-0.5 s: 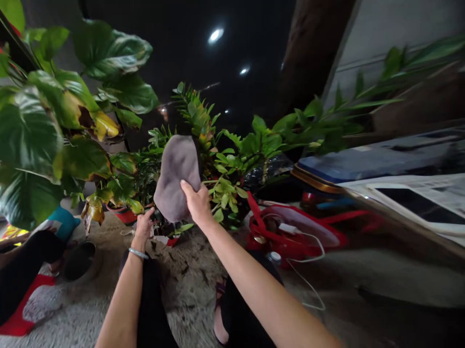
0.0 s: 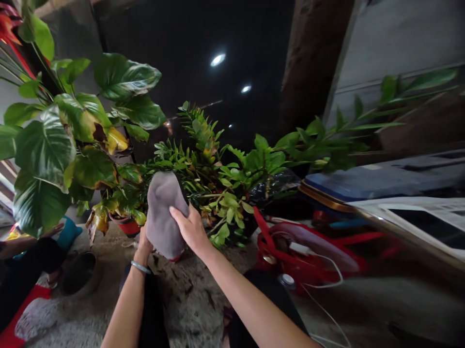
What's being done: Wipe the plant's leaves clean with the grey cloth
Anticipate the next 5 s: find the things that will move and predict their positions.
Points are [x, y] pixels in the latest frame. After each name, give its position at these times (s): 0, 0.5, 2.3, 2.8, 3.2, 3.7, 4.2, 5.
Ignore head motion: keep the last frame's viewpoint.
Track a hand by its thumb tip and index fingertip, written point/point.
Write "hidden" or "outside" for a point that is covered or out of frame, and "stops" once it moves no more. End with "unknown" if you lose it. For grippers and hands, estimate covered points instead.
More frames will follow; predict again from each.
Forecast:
grey cloth: [166, 214] [165, 229] [173, 212] [171, 212] [169, 212] [180, 253] [173, 249] [156, 196]
right hand: [171, 209]/[171, 200] [169, 219]/[167, 211] [179, 211]/[177, 210] unknown

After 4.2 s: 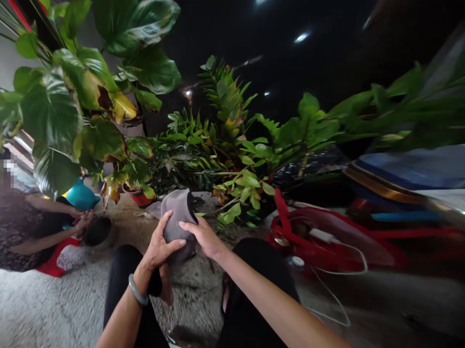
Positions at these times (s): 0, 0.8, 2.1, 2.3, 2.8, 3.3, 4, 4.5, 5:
grey cloth: [179, 220] [164, 168] [163, 204] [159, 234] [177, 231] [189, 203] [165, 225] [187, 217] [173, 227]
left hand: [186, 240]/[174, 211] [166, 176]/[155, 152] [166, 209]/[163, 193] [162, 230]/[162, 214] [177, 234]/[178, 214] [187, 212]/[190, 193] [164, 224]/[169, 204] [180, 220]/[192, 203] unknown
right hand: [179, 223]/[175, 217] [181, 191]/[186, 194] [191, 201]/[196, 203] [193, 202]/[196, 202] [193, 202]/[196, 202] [196, 202]/[198, 204] [193, 203]/[197, 204] [196, 200]/[196, 201] [197, 202]/[196, 202]

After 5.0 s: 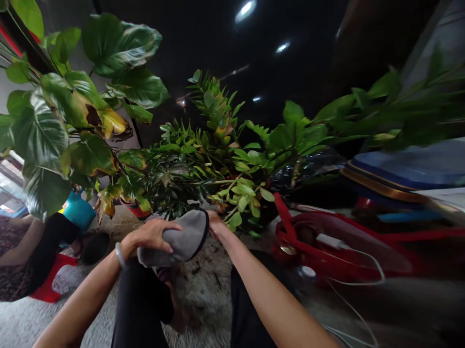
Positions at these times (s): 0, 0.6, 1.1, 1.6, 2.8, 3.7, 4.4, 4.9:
grey cloth: [168, 244] [154, 257] [167, 246] [180, 221] [180, 243] hidden [162, 249] [176, 227]

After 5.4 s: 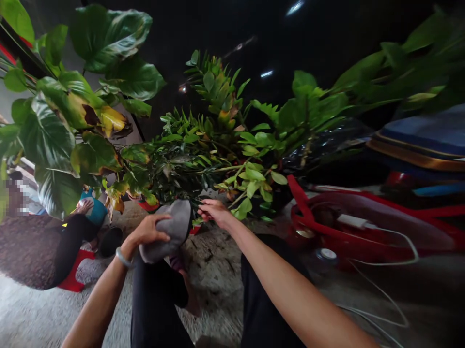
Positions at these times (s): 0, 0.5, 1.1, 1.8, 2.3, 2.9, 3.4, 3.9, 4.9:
grey cloth: [169, 230] [168, 223] [177, 233] [184, 206] [178, 215] [170, 202] [181, 214] [188, 229] [178, 244]
left hand: [168, 235]/[171, 215] [169, 227]/[166, 210] [181, 232]/[177, 214] [185, 210]/[186, 187] [176, 218]/[178, 196] [171, 207]/[166, 186] [180, 216]/[185, 193] [183, 235]/[190, 215] [182, 265]/[185, 244]
right hand: [194, 207]/[198, 205] [196, 206]/[198, 205] [197, 209]/[204, 211] stops

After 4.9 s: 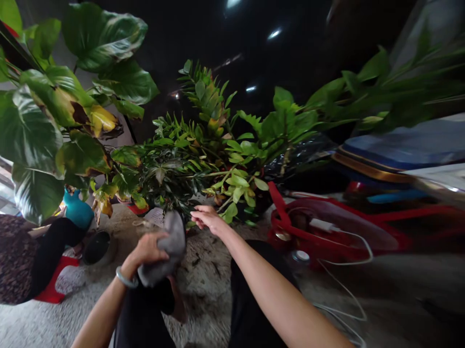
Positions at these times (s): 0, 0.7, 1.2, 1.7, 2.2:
grey cloth: [166, 248] [173, 253] [179, 226] [174, 224] [168, 223]
left hand: [169, 270]/[174, 248] [172, 248]/[171, 227] [178, 225]/[183, 207] unknown

